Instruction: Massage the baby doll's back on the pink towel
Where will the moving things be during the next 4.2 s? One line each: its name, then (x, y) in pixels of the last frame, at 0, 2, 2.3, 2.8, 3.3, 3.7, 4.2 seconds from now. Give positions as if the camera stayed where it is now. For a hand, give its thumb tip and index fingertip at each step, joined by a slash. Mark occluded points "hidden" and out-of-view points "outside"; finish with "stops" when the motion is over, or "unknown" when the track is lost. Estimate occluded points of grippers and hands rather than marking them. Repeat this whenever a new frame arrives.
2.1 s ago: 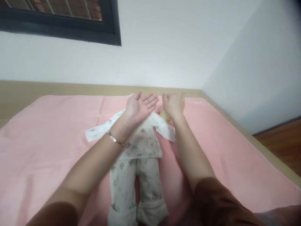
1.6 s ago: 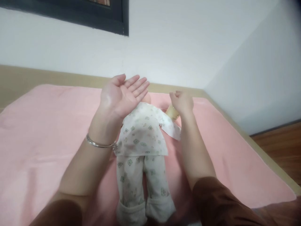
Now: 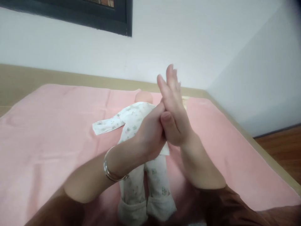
baby doll in white patterned pajamas: (139, 135) (139, 135) (139, 135) (139, 135) (139, 135) (139, 135) (147, 145)
left hand: (170, 105)/(185, 92) (171, 114)/(188, 106) (106, 72)/(140, 66) unknown
right hand: (163, 109)/(157, 68) (164, 122)/(161, 74) (100, 185)/(127, 121) (162, 126)/(152, 83) (115, 167)/(141, 108) (144, 110)/(134, 105) (143, 113)/(137, 107)

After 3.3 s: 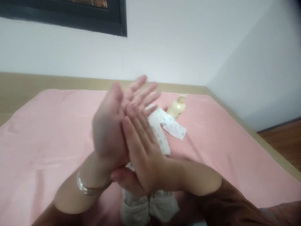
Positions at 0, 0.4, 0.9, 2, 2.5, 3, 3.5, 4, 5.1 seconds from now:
baby doll in white patterned pajamas: (158, 137) (158, 137) (145, 146) (148, 146) (147, 147) (147, 146) (146, 144) (148, 144) (150, 144)
left hand: (114, 85)/(144, 79) (136, 93)/(141, 93) (136, 108)/(141, 104) (133, 111)/(136, 108) (132, 112)/(137, 107) (132, 112)/(137, 107) (133, 111)/(135, 107) (140, 117)/(140, 117) (138, 112)/(138, 108)
right hand: (109, 172)/(130, 111) (142, 110)/(131, 106) (141, 113)/(135, 108) (141, 116)/(143, 107) (142, 112)/(142, 104) (141, 113)/(140, 105) (141, 114)/(141, 105) (145, 113)/(149, 107) (143, 111)/(146, 103)

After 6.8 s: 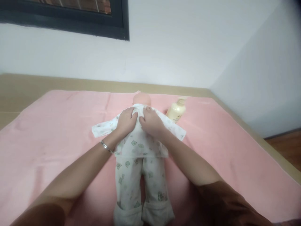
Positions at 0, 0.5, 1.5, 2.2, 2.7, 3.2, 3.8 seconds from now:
left hand: (136, 112)/(137, 111) (137, 119)/(139, 121) (137, 114)/(139, 116) (136, 114)/(137, 114) (136, 114)/(137, 109) stops
right hand: (142, 116)/(143, 111) (144, 110)/(148, 110) (142, 117)/(143, 113) (142, 116)/(146, 111) (142, 113)/(148, 107) (142, 114)/(145, 110) (142, 114)/(141, 103)

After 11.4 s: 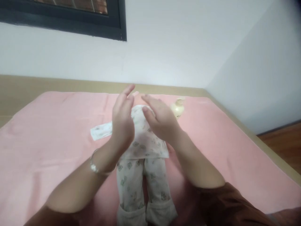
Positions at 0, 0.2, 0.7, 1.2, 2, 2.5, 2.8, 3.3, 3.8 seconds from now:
left hand: (130, 95)/(135, 85) (136, 107)/(137, 100) (135, 115)/(138, 110) stops
right hand: (143, 107)/(137, 97) (142, 112)/(137, 111) (142, 115)/(139, 108) (138, 122)/(134, 115) (137, 121)/(133, 112) (138, 124)/(132, 116) (141, 117)/(141, 108) (141, 116)/(141, 106) (138, 120)/(136, 110)

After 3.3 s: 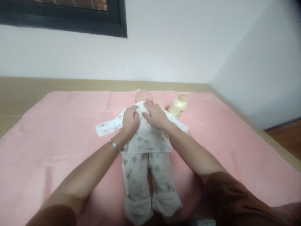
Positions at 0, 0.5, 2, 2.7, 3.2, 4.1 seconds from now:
left hand: (135, 113)/(139, 107) (137, 112)/(139, 107) (138, 109)/(139, 112) (140, 111)/(141, 113) (142, 116)/(143, 115) (143, 114)/(142, 109)
right hand: (143, 112)/(143, 103) (141, 116)/(138, 106) (144, 115)/(146, 116) (146, 118)/(145, 117) (148, 109)/(150, 111) (147, 111)/(149, 111)

